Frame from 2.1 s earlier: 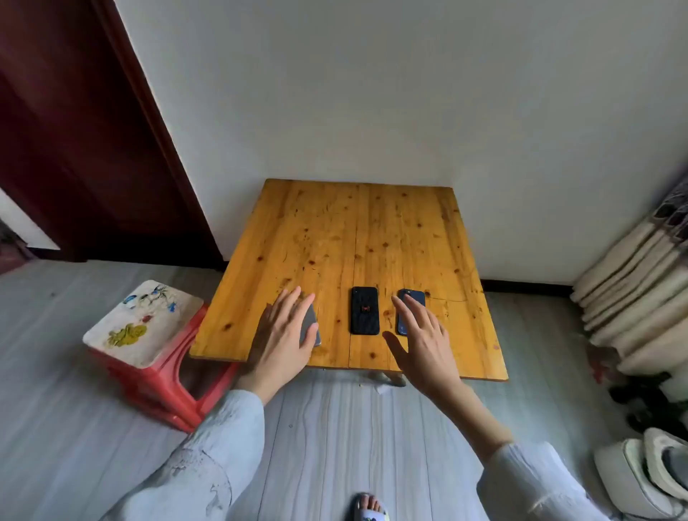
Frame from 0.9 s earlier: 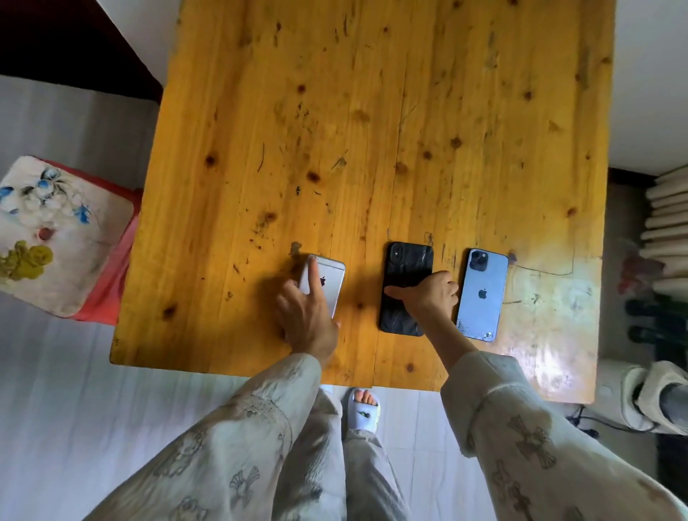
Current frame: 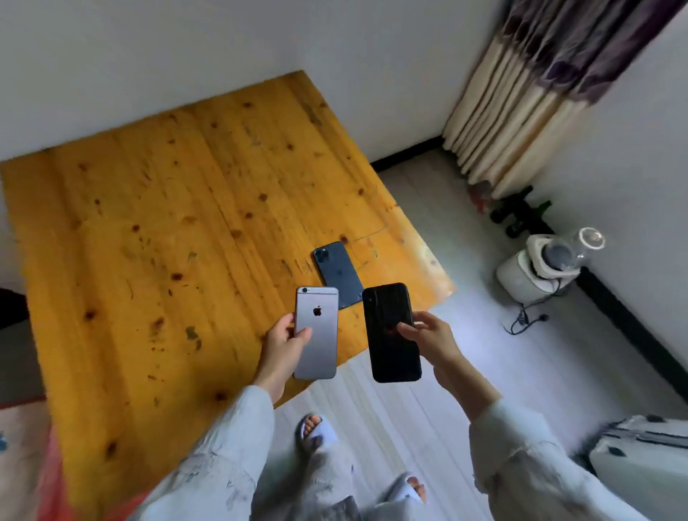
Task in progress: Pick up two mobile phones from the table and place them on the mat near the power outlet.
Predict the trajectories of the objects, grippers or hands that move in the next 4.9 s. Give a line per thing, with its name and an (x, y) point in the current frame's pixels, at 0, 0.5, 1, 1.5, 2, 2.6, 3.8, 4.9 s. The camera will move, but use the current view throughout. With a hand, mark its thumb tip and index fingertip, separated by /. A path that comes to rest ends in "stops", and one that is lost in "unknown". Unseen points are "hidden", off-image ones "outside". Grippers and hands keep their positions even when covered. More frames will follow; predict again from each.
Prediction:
silver iPhone: (316, 333) outside outside hidden hidden hidden hidden hidden
phone in black spider case: (391, 333) outside outside hidden hidden hidden hidden hidden
left hand: (310, 326)/(306, 311) outside outside unknown
right hand: (399, 328)/(398, 321) outside outside unknown

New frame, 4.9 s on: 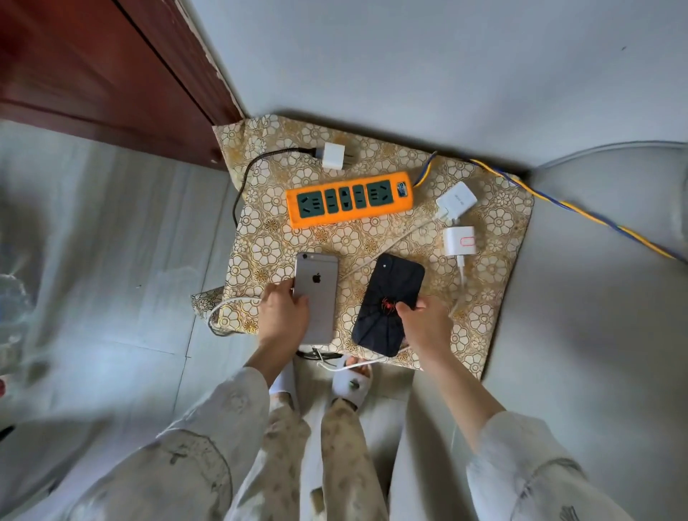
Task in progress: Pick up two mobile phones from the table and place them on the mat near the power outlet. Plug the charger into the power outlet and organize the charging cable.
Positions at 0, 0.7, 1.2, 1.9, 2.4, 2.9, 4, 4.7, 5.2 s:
small white charger with black lead: (333, 156) (333, 156) (325, 156) (319, 198) stops
black multi-head charging cable: (238, 204) (238, 204) (242, 212) (248, 212) (246, 225) (244, 226) (238, 237) (233, 267) (77, 266)
left hand: (299, 297)/(299, 289) (286, 270)/(272, 229) (284, 267)/(266, 230) (280, 265)/(263, 228) (283, 265)/(262, 229) (284, 267)/(267, 229) (189, 212)/(186, 218) (141, 324)/(157, 324) outside
right hand: (400, 299)/(400, 300) (343, 166)/(348, 138) (318, 167)/(325, 144) (324, 211)/(318, 185) (321, 208)/(317, 185) (320, 212)/(313, 186) (189, 302)/(204, 279) (186, 248)/(150, 266) outside/(38, 375)

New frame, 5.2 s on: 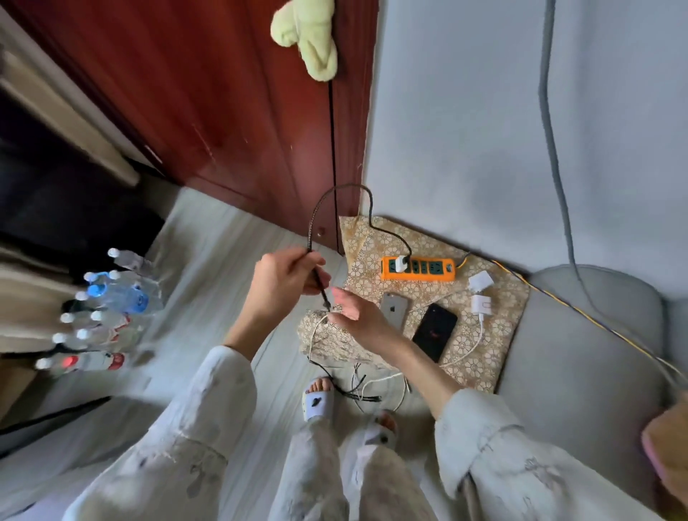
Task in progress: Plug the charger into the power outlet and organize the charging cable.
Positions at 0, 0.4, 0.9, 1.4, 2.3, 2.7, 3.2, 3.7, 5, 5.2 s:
black multi-head charging cable: (314, 263) (386, 272) (322, 153) outside outside outside (336, 104) (274, 76) (239, 269) (303, 297)
left hand: (315, 253)/(324, 267) (323, 243)/(343, 234) (320, 183)/(343, 196) outside outside/(413, 27) outside outside/(225, 8) (272, 12)/(316, 62) (355, 157)/(370, 182) (415, 195)/(424, 215)
right hand: (327, 313)/(329, 289) (378, 274)/(361, 284) (452, 103)/(402, 121) (379, 248)/(354, 248) (474, 75)/(400, 106) (426, 218)/(414, 226) (480, 58)/(455, 52) (472, 142)/(462, 162) (465, 192)/(451, 187) (447, 210)/(434, 214)

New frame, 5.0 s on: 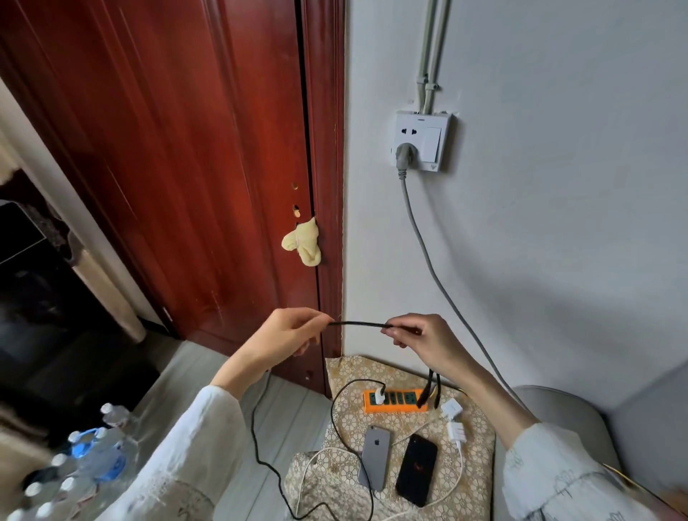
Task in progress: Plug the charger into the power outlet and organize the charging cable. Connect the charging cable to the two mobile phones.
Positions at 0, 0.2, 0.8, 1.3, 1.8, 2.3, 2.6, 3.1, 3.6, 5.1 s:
black multi-head charging cable: (269, 376) (302, 393) (305, 419) (349, 430) (357, 432) (342, 435) (340, 453) (333, 459) (335, 470) (348, 482)
left hand: (328, 315)/(335, 326) (358, 331)/(363, 340) (348, 374)/(347, 380) (326, 323)/(340, 332) (346, 336)/(352, 336) (322, 345)/(329, 344) (310, 369)/(317, 372) (344, 389)/(354, 396) (306, 452)/(311, 463) (326, 475)/(331, 471)
right hand: (386, 329)/(380, 327) (379, 339)/(373, 341) (399, 314)/(393, 319) (359, 356)/(351, 347) (364, 356)/(354, 358) (371, 334)/(358, 332) (355, 352)/(352, 354) (345, 355)/(346, 365) (376, 441)/(374, 445) (362, 445)/(380, 454)

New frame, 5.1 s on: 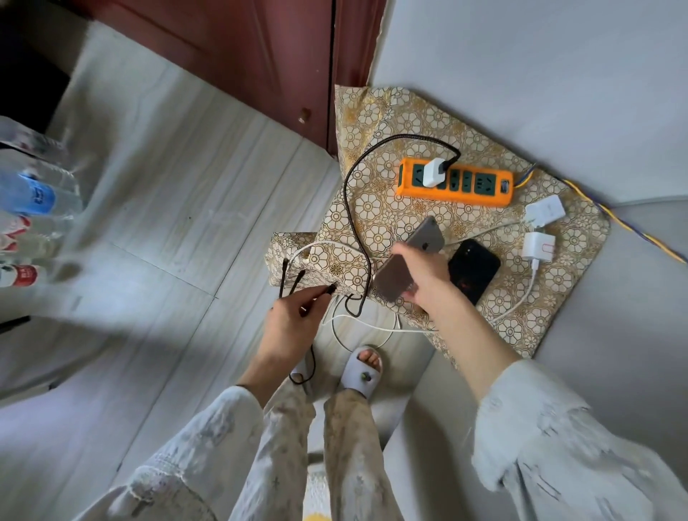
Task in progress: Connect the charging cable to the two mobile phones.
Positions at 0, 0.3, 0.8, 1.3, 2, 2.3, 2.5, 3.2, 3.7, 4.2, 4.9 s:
silver iPhone: (407, 259) (393, 262) (393, 260) (390, 262) (434, 263) (437, 275) (438, 282) (364, 222) (373, 216) (361, 226) (365, 233)
black multi-head charging cable: (360, 306) (356, 308) (355, 308) (354, 311) (358, 299) (366, 287) (360, 280) (265, 270) (294, 256) (288, 258) (284, 266)
white charging cable: (323, 243) (323, 243) (323, 243) (323, 243) (323, 243) (323, 243) (323, 243) (323, 243) (323, 243) (323, 243) (364, 292)
left hand: (324, 293)/(332, 285) (344, 288)/(352, 289) (338, 286)/(341, 297) (340, 291)/(338, 298) (376, 319)/(368, 312) (378, 281)/(359, 280) (367, 274)/(357, 282) (246, 230)/(247, 215) (319, 262)/(313, 264) (298, 270)/(306, 278) (313, 283)/(324, 237)
right hand: (389, 249)/(412, 260) (385, 242)/(385, 263) (379, 241)/(388, 256) (371, 247)/(380, 262) (418, 247)/(426, 262) (423, 261)/(431, 275) (425, 268)/(431, 283) (350, 206)/(361, 219) (360, 197)/(374, 216) (344, 219)/(392, 234) (386, 296)/(376, 292)

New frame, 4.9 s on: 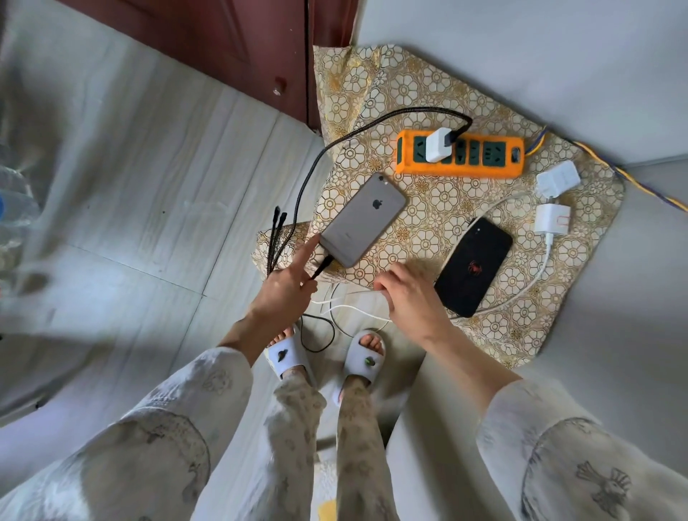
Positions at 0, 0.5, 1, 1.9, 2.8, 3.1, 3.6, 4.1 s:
larger plain white charger: (558, 179) (558, 179) (550, 182) (537, 159) (479, 145) stops
white charging cable: (371, 290) (448, 319) (448, 309) (475, 302) (450, 295) (444, 296) (434, 298) (428, 331)
left hand: (311, 281)/(318, 229) (329, 274)/(338, 237) (416, 259)/(404, 190) (412, 263)/(408, 190) (410, 263)/(404, 189) (412, 263)/(405, 189) (411, 259)/(406, 187) (409, 360)/(412, 326)
right hand: (392, 288)/(380, 284) (440, 281)/(434, 263) (562, 193)/(551, 165) (530, 183)/(539, 141) (482, 158)/(475, 121) (474, 157)/(462, 119) (486, 200)/(472, 194) (468, 305)/(459, 315)

